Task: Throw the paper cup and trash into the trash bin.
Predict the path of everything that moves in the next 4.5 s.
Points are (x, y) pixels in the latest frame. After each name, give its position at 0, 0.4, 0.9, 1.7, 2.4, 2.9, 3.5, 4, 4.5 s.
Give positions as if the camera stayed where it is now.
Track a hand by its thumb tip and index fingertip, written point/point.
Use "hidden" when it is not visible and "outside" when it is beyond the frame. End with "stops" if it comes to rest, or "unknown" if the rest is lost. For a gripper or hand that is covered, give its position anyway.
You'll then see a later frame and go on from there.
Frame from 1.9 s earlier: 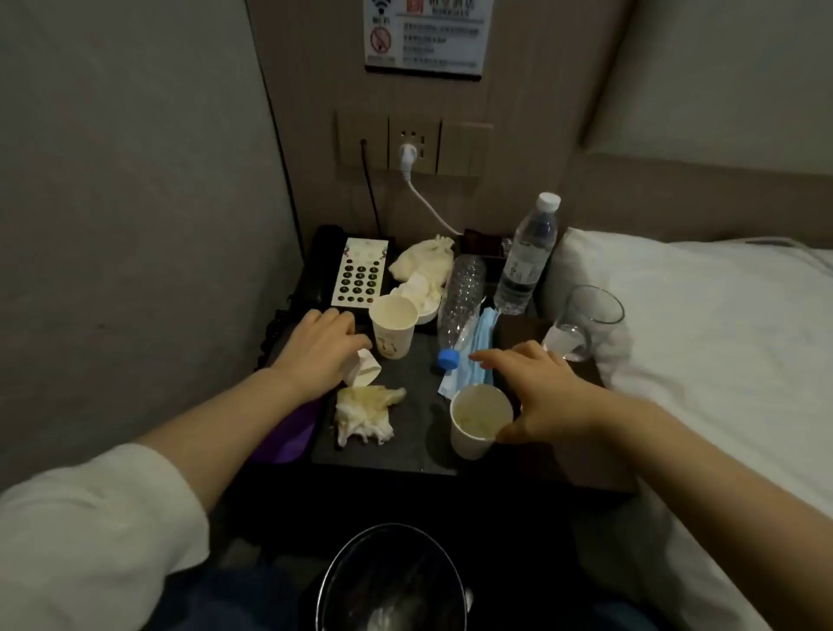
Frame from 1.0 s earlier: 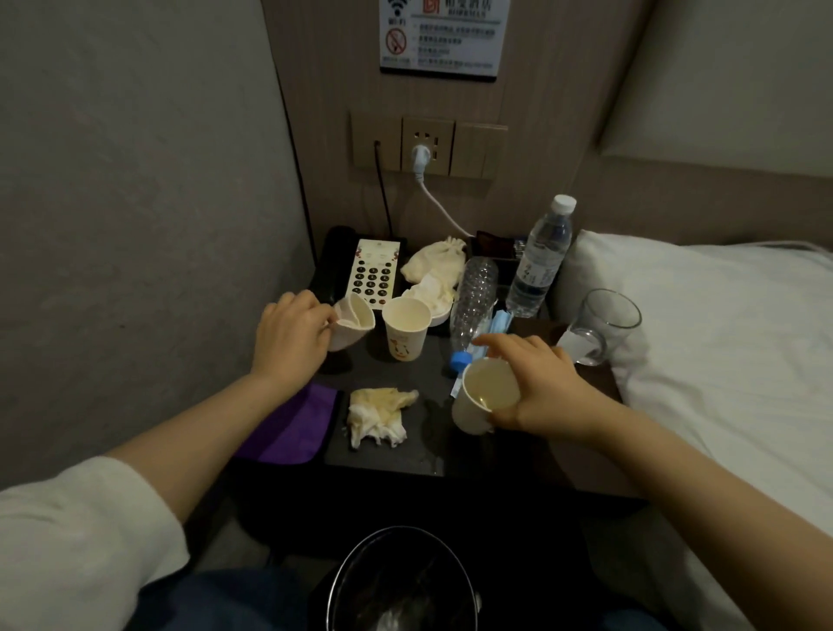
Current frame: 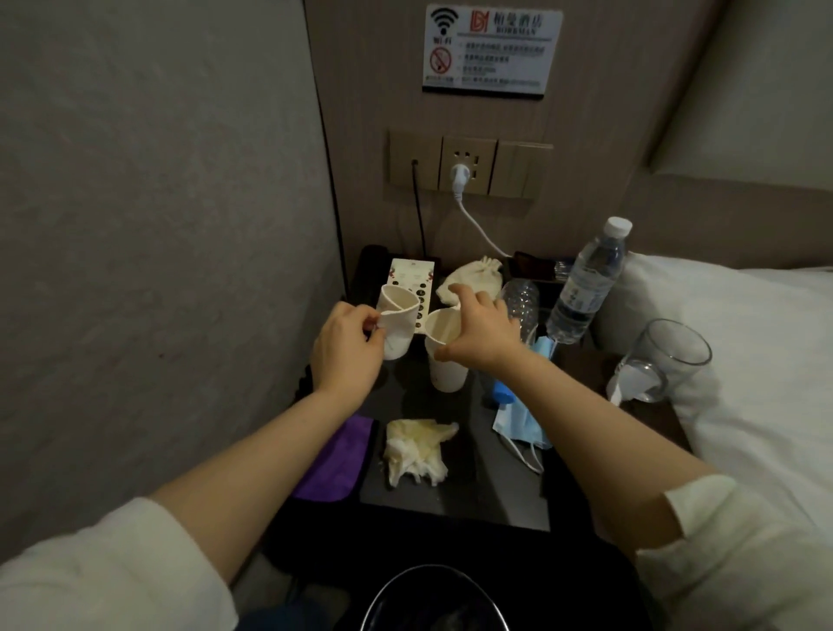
crushed paper cup: (397, 321) (400, 292) (484, 297) (479, 403) outside stops
white paper cup: (445, 341) (454, 346) (482, 370) (484, 434) outside stops
printed paper cup: (448, 368) (452, 369) (479, 411) (487, 465) outside stops
crumpled stained tissue: (418, 450) (418, 450) (418, 450) (418, 450) (418, 450) (427, 431) (428, 435) (434, 458) (466, 478)
left hand: (380, 326)/(380, 321) (386, 302)/(386, 297) (474, 308)/(482, 296) (472, 422)/(457, 373) (401, 463)/(387, 453) (404, 386)/(404, 382) (422, 418)/(423, 415) (408, 472)/(428, 464) (440, 500)/(454, 489)
right hand: (433, 347)/(451, 284) (442, 364)/(469, 305) (460, 401)/(523, 305) (476, 529)/(518, 386) (488, 480)/(477, 457) (496, 442)/(492, 420) (512, 435)/(507, 414) (519, 443)/(509, 417) (556, 453)/(541, 424)

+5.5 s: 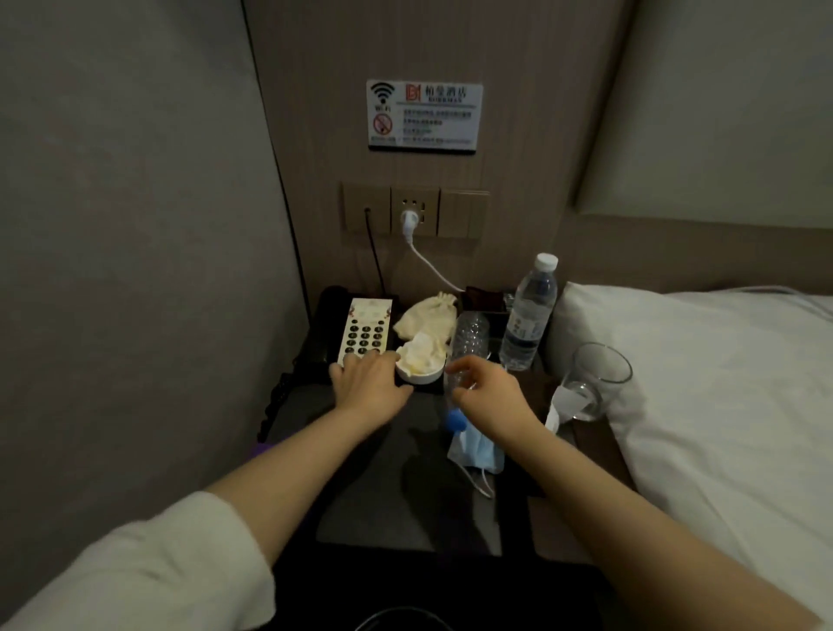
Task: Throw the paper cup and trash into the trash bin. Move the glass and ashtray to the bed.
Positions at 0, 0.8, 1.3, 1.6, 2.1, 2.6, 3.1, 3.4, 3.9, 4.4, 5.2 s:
white round ashtray: (420, 368) (428, 356) (427, 354) (414, 389) outside outside outside (444, 524) (539, 385) (566, 368) outside
wad of white and yellow tissue: (420, 353) (428, 348) (428, 343) (418, 373) outside outside stops
clear drinking glass: (594, 381) (594, 381) (594, 381) (594, 381) (594, 381) (594, 381) (594, 381) (594, 381) (597, 377) (599, 376) outside
left hand: (410, 382)/(399, 356) (442, 377)/(411, 318) (440, 378)/(412, 314) (439, 414)/(398, 327) outside/(462, 607) outside outside/(431, 549) (474, 572)/(424, 432) (575, 405)/(489, 333) (592, 384)/(511, 317) outside
right hand: (456, 391)/(443, 368) (451, 390)/(441, 370) (465, 406)/(452, 380) (478, 406)/(468, 384) (499, 457)/(490, 427) (516, 468)/(506, 436) (494, 469)/(483, 438) (502, 455)/(496, 422) (585, 384)/(628, 373) (572, 368)/(616, 357) outside

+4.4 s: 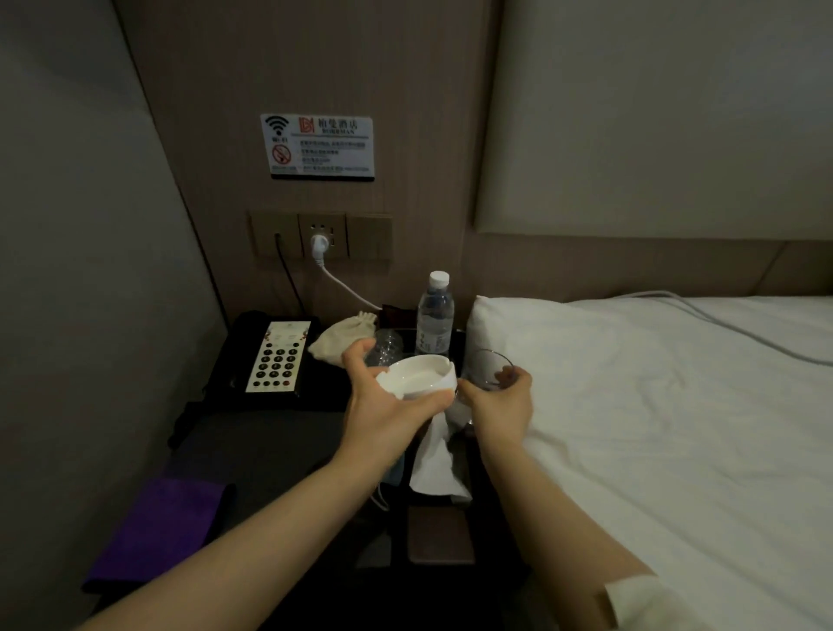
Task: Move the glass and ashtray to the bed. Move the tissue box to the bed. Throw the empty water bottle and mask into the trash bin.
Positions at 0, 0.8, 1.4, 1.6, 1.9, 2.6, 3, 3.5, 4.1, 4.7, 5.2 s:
white round ashtray: (418, 379) (821, 471) (832, 525) stops
clear drinking glass: (483, 384) (773, 378) (793, 401) stops
dark brown tissue box: (449, 481) (449, 481) (449, 481) (449, 481) (449, 481) (454, 461) (472, 425) (644, 407) (672, 418) stops
empty bottle with blue cap: (385, 351) (385, 351) (385, 351) (385, 351) (385, 351) (385, 351) (385, 351) (385, 351) (385, 351) (385, 351) (365, 383)
blue face mask: (393, 471) (393, 471) (393, 471) (393, 471) (393, 471) (393, 471) (393, 471) (393, 471) (393, 471) (393, 471) (384, 428)
left hand: (449, 392)/(378, 334) outside/(778, 413) outside/(737, 413) (576, 407)/(556, 375) (443, 458)/(394, 420) (445, 472)/(394, 451) (468, 424)/(414, 409) (649, 392)/(567, 382) (563, 390)/(560, 395) (374, 432)/(338, 402) (340, 420)/(314, 401)
right hand: (457, 378)/(501, 365) (747, 385)/(772, 358) (775, 386)/outside (802, 314)/outside (533, 413)/(527, 372) (466, 470)/(464, 427) (471, 427)/(473, 377) (649, 398)/(624, 351) (744, 336)/(728, 316) (410, 429)/(419, 423) (383, 447)/(406, 423)

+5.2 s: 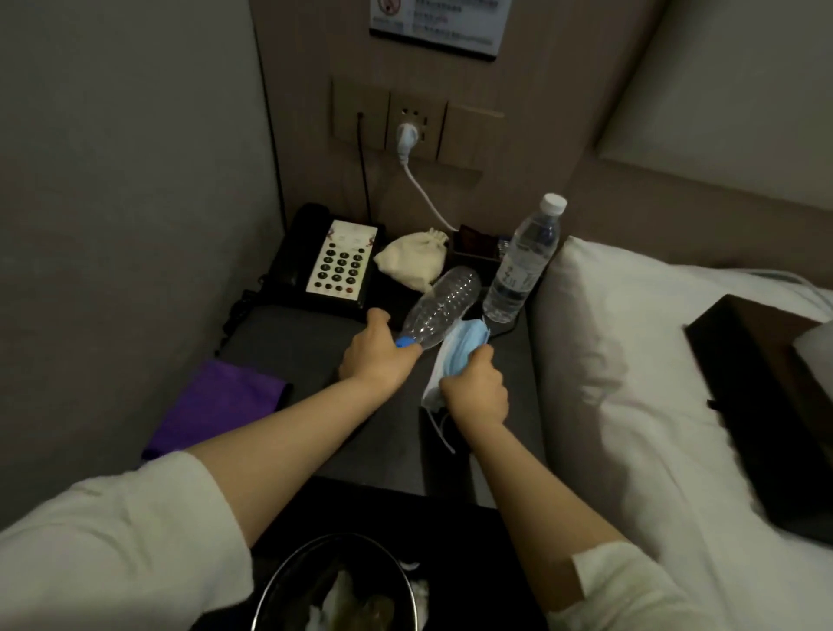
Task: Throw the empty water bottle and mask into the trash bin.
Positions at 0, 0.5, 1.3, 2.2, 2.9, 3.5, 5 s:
empty bottle with blue cap: (439, 308) (385, 346) (389, 320) (351, 307) stops
blue face mask: (457, 360) (505, 364) (525, 319) (529, 322) (540, 317) (570, 315) (455, 476)
left hand: (414, 343)/(384, 317) (346, 330)/(335, 320) (367, 250)/(356, 234) (397, 253)/(386, 198) (465, 347)/(491, 328) (476, 342)/(506, 329) (367, 296)/(385, 233)
right hand: (450, 380)/(476, 360) (527, 392)/(514, 381) (536, 345)/(525, 318) (546, 354)/(531, 334) (552, 331)/(546, 322) (579, 335)/(569, 311) (504, 479)/(496, 487)

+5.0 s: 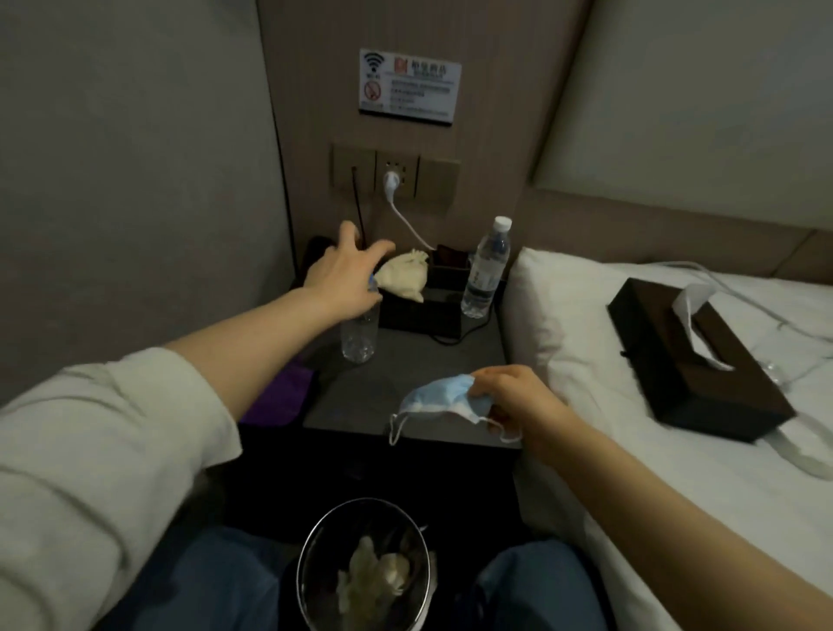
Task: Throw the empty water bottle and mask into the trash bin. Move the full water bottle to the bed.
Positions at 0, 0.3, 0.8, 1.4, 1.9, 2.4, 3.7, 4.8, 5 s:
empty bottle with blue cap: (361, 320) (366, 322) (357, 538) (347, 599) hidden hidden hidden hidden hidden
blue face mask: (444, 397) (434, 414) (389, 524) (373, 570) hidden hidden hidden hidden hidden
full water bottle with white cap: (485, 269) (485, 269) (485, 269) (485, 269) (485, 269) (487, 267) (680, 341) (828, 545) outside
left hand: (376, 292)/(384, 249) (383, 292)/(377, 282) (380, 486)/(378, 470) (360, 535)/(370, 508) (447, 370)/(463, 358) (447, 324)/(461, 313) (662, 329)/(654, 305) (774, 502)/(736, 475) (746, 497)/(715, 470)
right hand: (474, 394)/(469, 397) (458, 409)/(453, 408) (408, 529)/(393, 523) (453, 419)/(442, 415) (502, 291)/(513, 279) (466, 273)/(500, 262) (642, 318)/(638, 317) (761, 512)/(785, 488) (765, 506)/(773, 446)

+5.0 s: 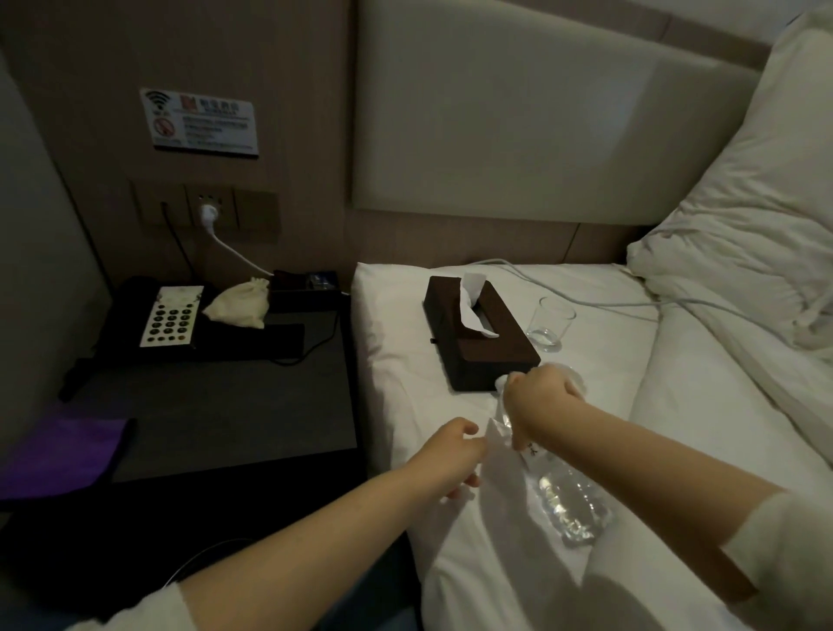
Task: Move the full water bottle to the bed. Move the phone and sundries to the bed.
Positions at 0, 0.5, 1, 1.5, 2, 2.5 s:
left hand: (485, 438)/(477, 423) (445, 422)/(443, 412) (216, 306)/(228, 306) (129, 316)/(117, 311) (133, 309)/(106, 300) (244, 303)/(233, 295)
right hand: (516, 442)/(524, 393) (512, 436)/(506, 412) (308, 325)/(319, 323) (251, 314)/(258, 319) (244, 351)/(268, 323) (259, 364)/(265, 326)

